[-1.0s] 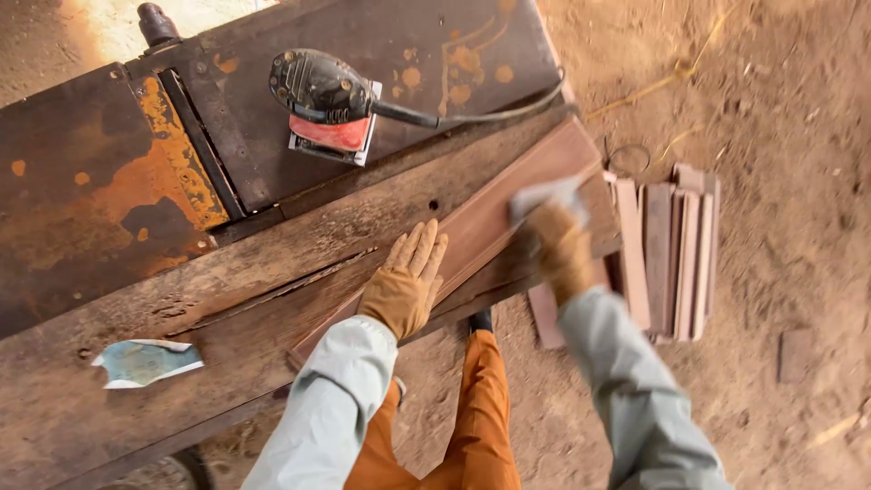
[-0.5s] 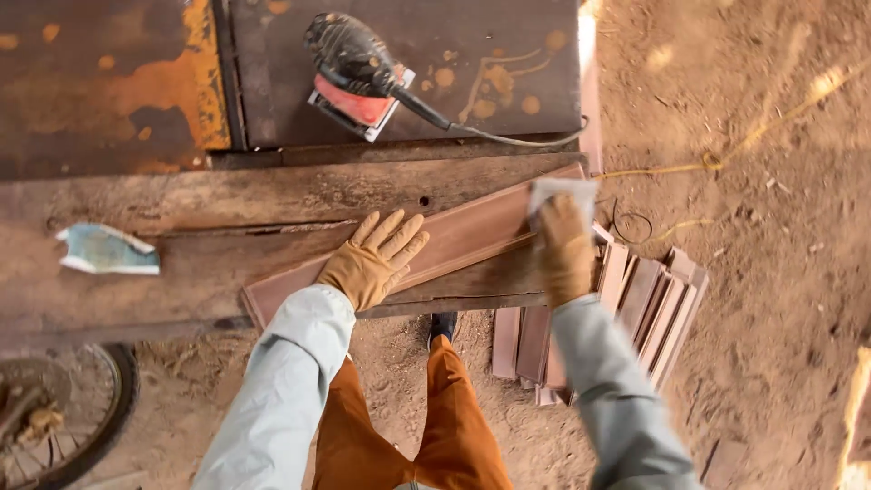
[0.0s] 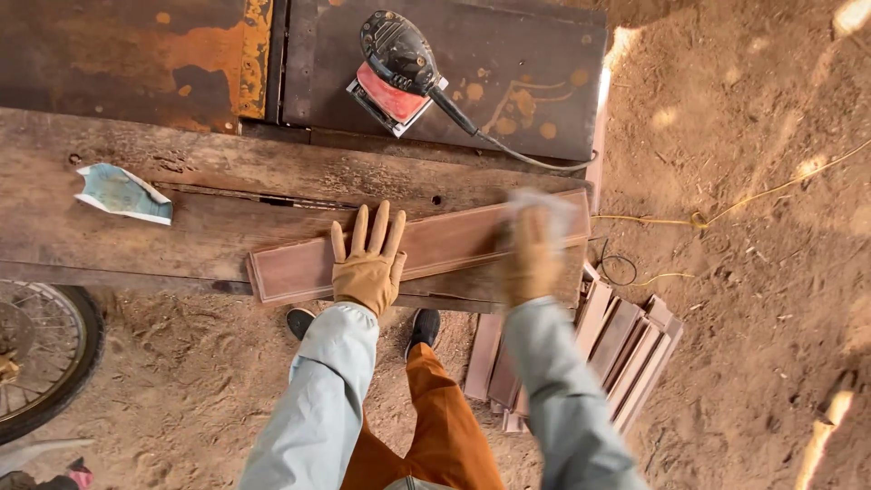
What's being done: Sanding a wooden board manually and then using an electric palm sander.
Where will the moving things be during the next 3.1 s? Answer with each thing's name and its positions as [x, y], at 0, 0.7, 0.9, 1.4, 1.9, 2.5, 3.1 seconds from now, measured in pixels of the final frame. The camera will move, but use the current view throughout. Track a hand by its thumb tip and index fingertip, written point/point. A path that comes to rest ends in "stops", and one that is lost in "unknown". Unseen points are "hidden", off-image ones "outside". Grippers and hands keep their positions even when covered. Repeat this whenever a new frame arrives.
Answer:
grey sandpaper piece: [539, 215] [444, 247] [437, 259] [382, 280] [375, 277] [437, 274] [484, 265]
long reddish wooden board: [425, 246] [447, 236] [442, 245] [440, 253] [431, 252] [434, 250] [436, 245]
left hand: [401, 251]/[401, 211] [343, 250]/[340, 214] [333, 242]/[326, 229] [323, 247]/[324, 237] [313, 239]/[321, 235] [319, 230]/[326, 233] [322, 241]/[323, 236]
right hand: [518, 242]/[503, 216] [451, 277]/[426, 261] [417, 283]/[414, 273] [375, 310]/[366, 292] [360, 301]/[356, 291] [422, 299]/[423, 282] [476, 283]/[470, 272]

